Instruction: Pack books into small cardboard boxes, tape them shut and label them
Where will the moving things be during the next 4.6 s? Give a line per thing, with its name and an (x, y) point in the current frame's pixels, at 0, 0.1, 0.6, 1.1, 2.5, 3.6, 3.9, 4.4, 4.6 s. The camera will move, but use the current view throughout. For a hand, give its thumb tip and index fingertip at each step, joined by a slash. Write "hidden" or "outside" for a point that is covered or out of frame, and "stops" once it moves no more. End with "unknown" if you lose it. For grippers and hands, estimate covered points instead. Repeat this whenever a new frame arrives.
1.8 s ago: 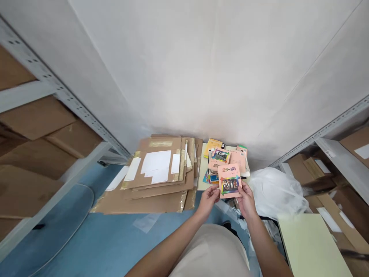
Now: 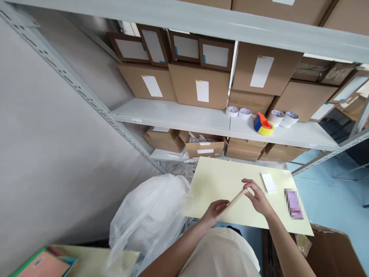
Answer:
small pink book with picture cover: (233, 203) (231, 200) (228, 195) (229, 196) (231, 200) (205, 181) (205, 178) (207, 170) (207, 170)
left hand: (229, 206)/(228, 204) (224, 201)/(225, 203) (217, 201)/(216, 201) (216, 207)/(216, 209) (222, 201)/(224, 205) (201, 188)/(199, 184) (200, 186)/(199, 179) (203, 179)/(202, 172) (204, 178)/(202, 172)
right hand: (244, 190)/(242, 190) (243, 187)/(241, 188) (241, 184)/(237, 182) (243, 184)/(239, 177) (242, 201)/(236, 196) (210, 185)/(210, 184) (208, 186)/(209, 183) (210, 178)/(211, 174) (210, 177)/(212, 174)

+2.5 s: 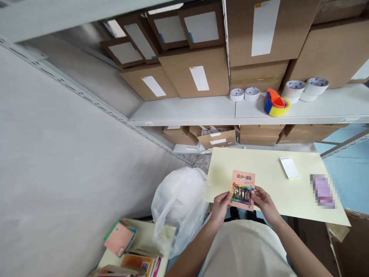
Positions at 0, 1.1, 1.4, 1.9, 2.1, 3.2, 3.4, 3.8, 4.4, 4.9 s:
small pink book with picture cover: (242, 190) (220, 168) (219, 165) (221, 158) stops
orange and blue tape dispenser: (277, 103) hidden hidden hidden hidden (277, 100) (276, 101) (285, 107) (280, 178) (282, 178)
left hand: (232, 192)/(237, 194) (217, 175)/(216, 171) (216, 174)/(215, 167) (218, 167)/(217, 160) (219, 166)/(217, 160) (271, 105)/(265, 102) (274, 103)/(267, 100) (279, 116)/(273, 109) (275, 185)/(272, 181) (275, 191)/(272, 183)
right hand: (253, 192)/(248, 186) (225, 173)/(226, 171) (223, 173)/(225, 170) (225, 166)/(226, 161) (225, 165)/(226, 161) (290, 105)/(294, 100) (278, 106)/(283, 98) (291, 120)/(300, 108) (287, 187)/(289, 182) (289, 188)/(292, 182)

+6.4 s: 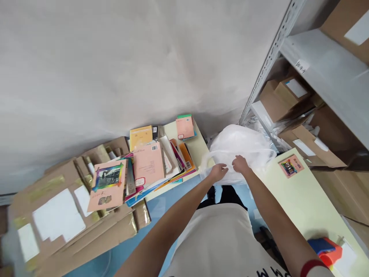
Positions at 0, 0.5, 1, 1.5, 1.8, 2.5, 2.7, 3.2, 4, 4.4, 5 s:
white foam wrapping sheet: hidden hidden hidden hidden hidden hidden hidden (238, 163) (257, 162) hidden outside
left hand: (227, 170)/(227, 167) (225, 166)/(224, 165) (224, 173)/(222, 166) (228, 176)/(229, 169) (205, 187)/(208, 181) (224, 151)/(227, 143) (231, 160)/(232, 151) (231, 168)/(231, 162) (237, 153)/(234, 141) (255, 161)/(251, 131) (290, 182)/(280, 167)
right hand: (234, 166)/(231, 164) (237, 164)/(234, 161) (235, 165)/(233, 162) (231, 175)/(231, 168) (236, 169)/(233, 166) (238, 157)/(234, 155) (235, 157)/(235, 159) (238, 153)/(245, 151) (279, 162)/(278, 160) unknown

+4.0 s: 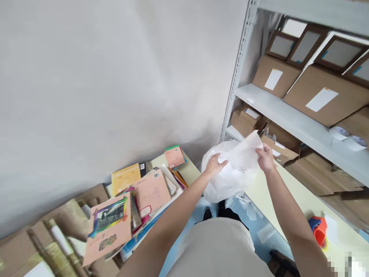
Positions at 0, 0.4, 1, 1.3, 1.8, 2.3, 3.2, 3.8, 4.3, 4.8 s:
small pink book with picture cover: (269, 165) (269, 165) (269, 165) (269, 165) (269, 165) (269, 165) (269, 165) (287, 204) (285, 209) (285, 210)
white foam wrapping sheet: (242, 156) (330, 148) (322, 186) (295, 192) (278, 194) (269, 194) (272, 191) stops
left hand: (227, 161)/(222, 154) (241, 159)/(233, 140) (265, 163)/(257, 158) (257, 155)/(256, 153) (269, 201)/(273, 194) (261, 201)/(264, 187) (264, 167)/(263, 166) (279, 205)/(281, 199) (279, 218)/(281, 205) (277, 223)/(280, 212)
right hand: (254, 151)/(253, 151) outside unknown

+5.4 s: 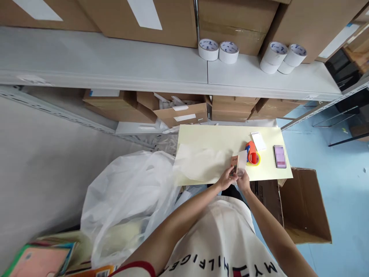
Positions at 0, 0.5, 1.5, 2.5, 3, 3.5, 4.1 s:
small pink book with picture cover: (236, 165) (219, 164) (229, 163) (214, 163) (219, 162) (210, 162) (193, 142)
white foam wrapping sheet: (212, 165) (202, 165) (212, 163) (204, 164) (211, 163) (210, 162) (193, 142)
left hand: (237, 176)/(236, 166) (216, 163)/(220, 168) (225, 168)/(226, 168) unknown
right hand: (234, 172)/(235, 169) (219, 177)/(218, 171) (233, 169)/(233, 164) (212, 175)/(214, 165) (223, 168)/(225, 165) (213, 173)/(215, 166) (198, 159)/(199, 150)

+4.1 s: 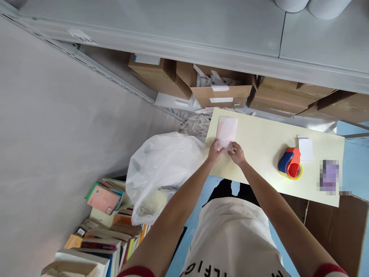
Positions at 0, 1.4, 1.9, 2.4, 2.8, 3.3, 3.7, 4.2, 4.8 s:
small cardboard box with white labels: hidden outside outside outside outside outside outside outside (273, 200)
left hand: (224, 148)/(220, 140) (226, 216)/(223, 209) outside outside outside outside outside outside (222, 196)/(201, 177)
right hand: (227, 151)/(230, 142) (233, 211)/(232, 200) outside outside outside outside outside outside/(254, 245) (319, 209)/(312, 201)

